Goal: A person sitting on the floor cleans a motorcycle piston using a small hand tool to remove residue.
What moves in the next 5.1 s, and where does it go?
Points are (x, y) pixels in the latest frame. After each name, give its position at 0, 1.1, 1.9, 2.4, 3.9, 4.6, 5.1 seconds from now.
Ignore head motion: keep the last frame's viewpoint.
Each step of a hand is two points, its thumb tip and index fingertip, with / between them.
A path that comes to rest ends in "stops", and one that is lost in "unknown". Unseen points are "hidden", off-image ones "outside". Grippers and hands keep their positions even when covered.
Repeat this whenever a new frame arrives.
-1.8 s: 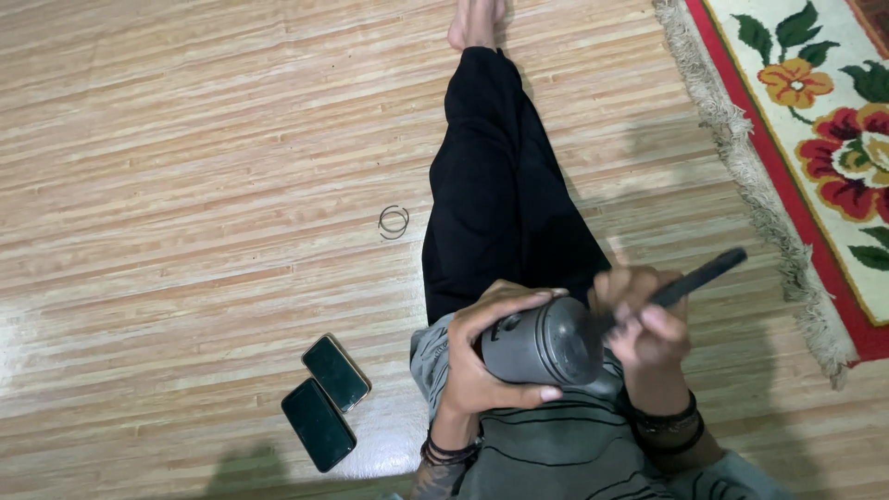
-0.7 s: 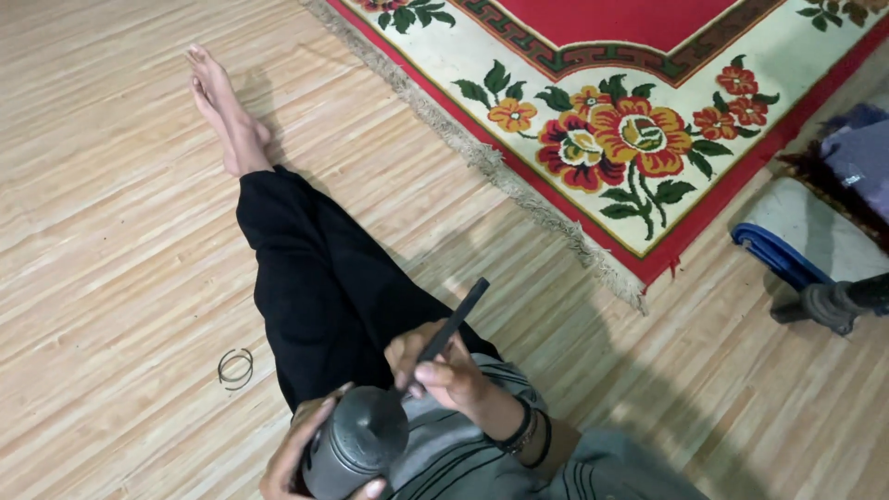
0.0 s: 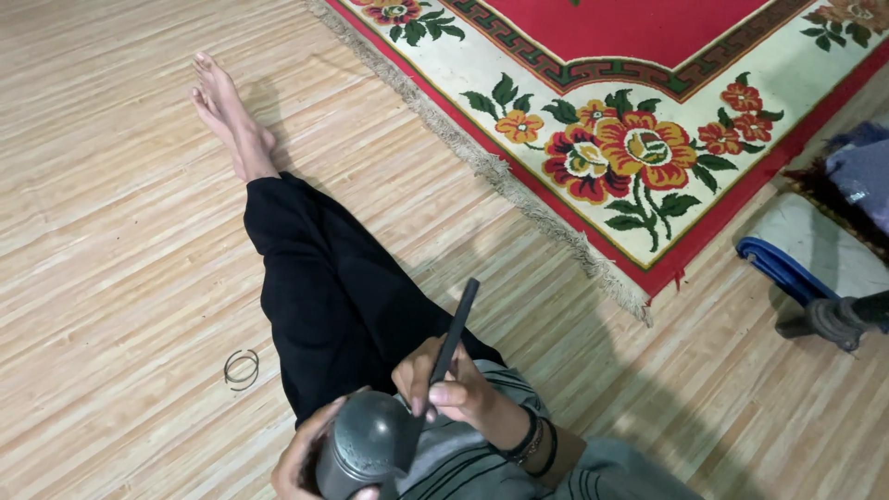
gray metal piston: (361, 444) (370, 439) (372, 416) (369, 416) (338, 390) (373, 388) (373, 409)
black cleaning brush: (442, 364) (453, 348) (461, 360) (451, 377) (462, 333) (447, 388) (474, 372)
left hand: (387, 485)/(347, 396) (381, 479)/(347, 391) (394, 440)/(325, 371) (373, 446)/(333, 367) (281, 401)/(348, 356) (353, 425)/(359, 368) (347, 447)/(373, 374)
right hand: (425, 395)/(417, 409) (439, 373)/(435, 386) (450, 376)/(440, 382) (429, 413)/(429, 390) (449, 347)/(448, 340) (421, 414)/(417, 404) (454, 395)/(451, 381)

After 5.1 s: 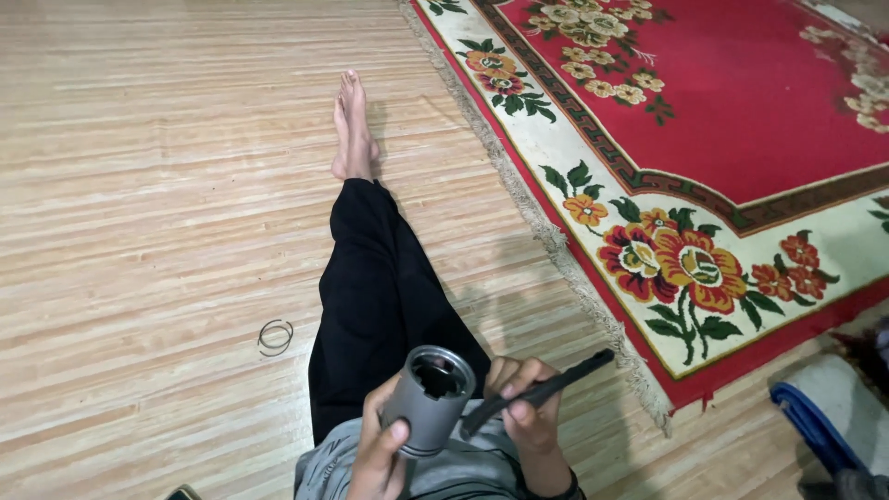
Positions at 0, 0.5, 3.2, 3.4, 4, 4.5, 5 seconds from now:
gray metal piston: (428, 399) (434, 395) (415, 398) (415, 399) (414, 397) (411, 402) (402, 403)
black cleaning brush: (535, 393) (527, 396) hidden hidden hidden (680, 402) (499, 402)
left hand: (404, 420)/(430, 370) (430, 424)/(436, 365) (409, 422)/(409, 357) (410, 421)/(410, 357) (410, 419)/(409, 354) (404, 425)/(407, 360) (391, 432)/(379, 381)
right hand: (515, 406)/(508, 396) (499, 413)/(494, 405) unknown

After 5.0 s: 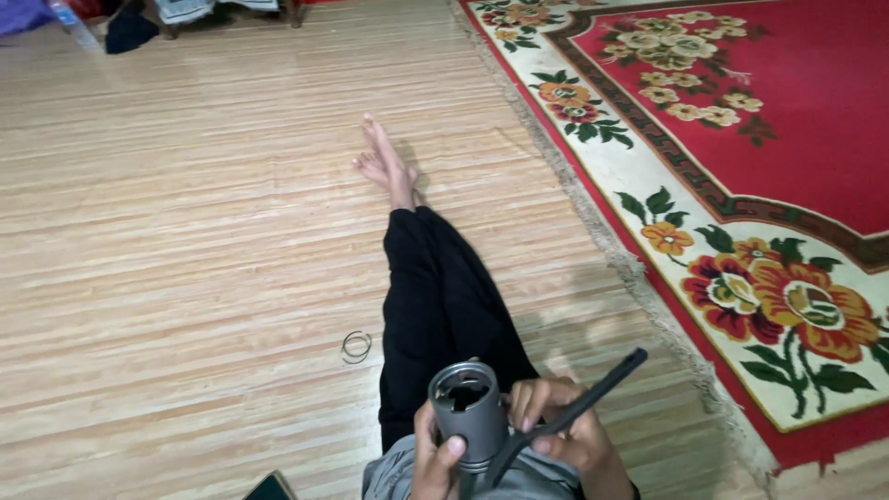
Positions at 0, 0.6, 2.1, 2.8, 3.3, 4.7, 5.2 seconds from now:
gray metal piston: (469, 414) (474, 418) (470, 415) (468, 413) (468, 420) (465, 432) (465, 432)
black cleaning brush: (565, 417) (567, 390) (560, 403) (560, 408) (566, 405) (564, 422) (569, 415)
left hand: (459, 440)/(449, 392) (457, 437)/(457, 384) (461, 432)/(461, 374) (456, 434)/(450, 373) (456, 440)/(466, 374) (450, 455)/(475, 382) (451, 453)/(476, 383)
right hand: (536, 438)/(530, 425) (546, 418)/(538, 405) (531, 429)/(522, 419) (533, 432)/(524, 422) (537, 427)/(529, 420) (536, 447)/(521, 440) (537, 443)/(522, 437)

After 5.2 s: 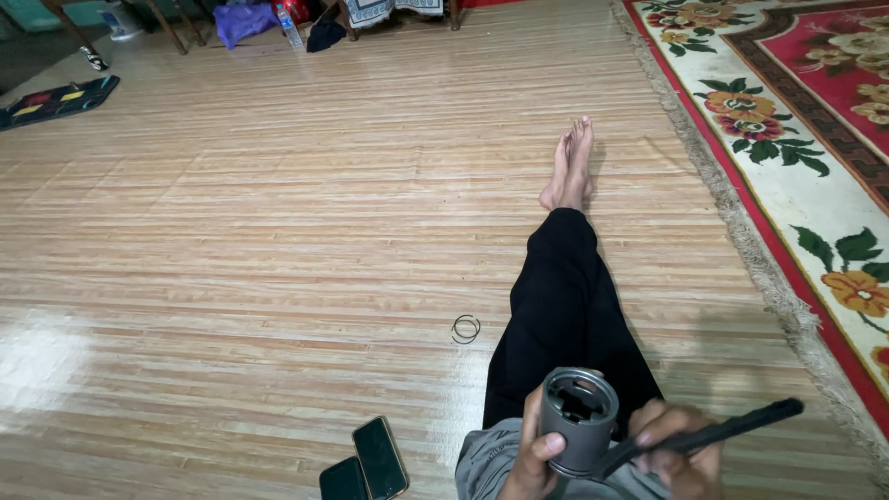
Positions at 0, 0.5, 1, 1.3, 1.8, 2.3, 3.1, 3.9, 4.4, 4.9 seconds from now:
right hand: (655, 454)/(638, 444) (666, 447)/(648, 437) (647, 464)/(633, 456) (654, 462)/(637, 454) (649, 465)/(635, 461) (654, 457)/(641, 450) (649, 459)/(637, 456) (665, 453)/(649, 447) (653, 470)/(638, 461) (660, 447)/(658, 437)

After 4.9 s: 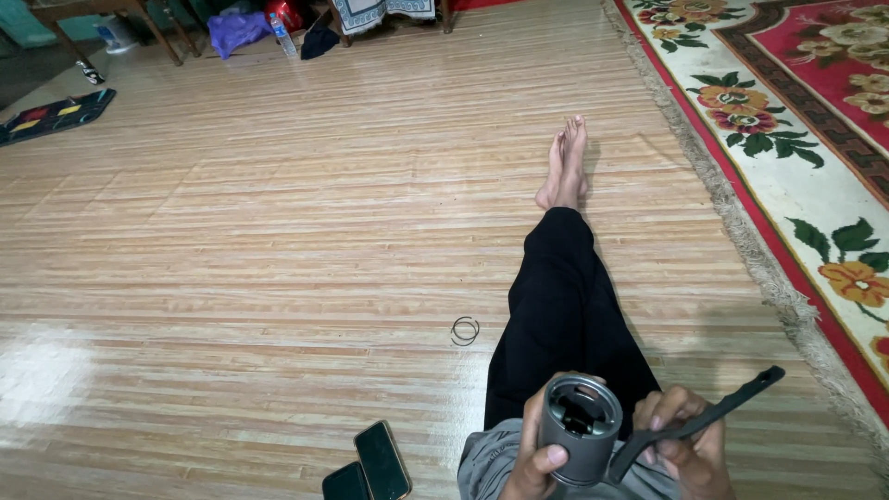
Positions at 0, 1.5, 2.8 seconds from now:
left hand: (565, 445)/(599, 384) (564, 439)/(596, 379) (561, 439)/(578, 373)
right hand: (657, 443)/(654, 433) (640, 453)/(640, 441) (644, 446)/(640, 438)

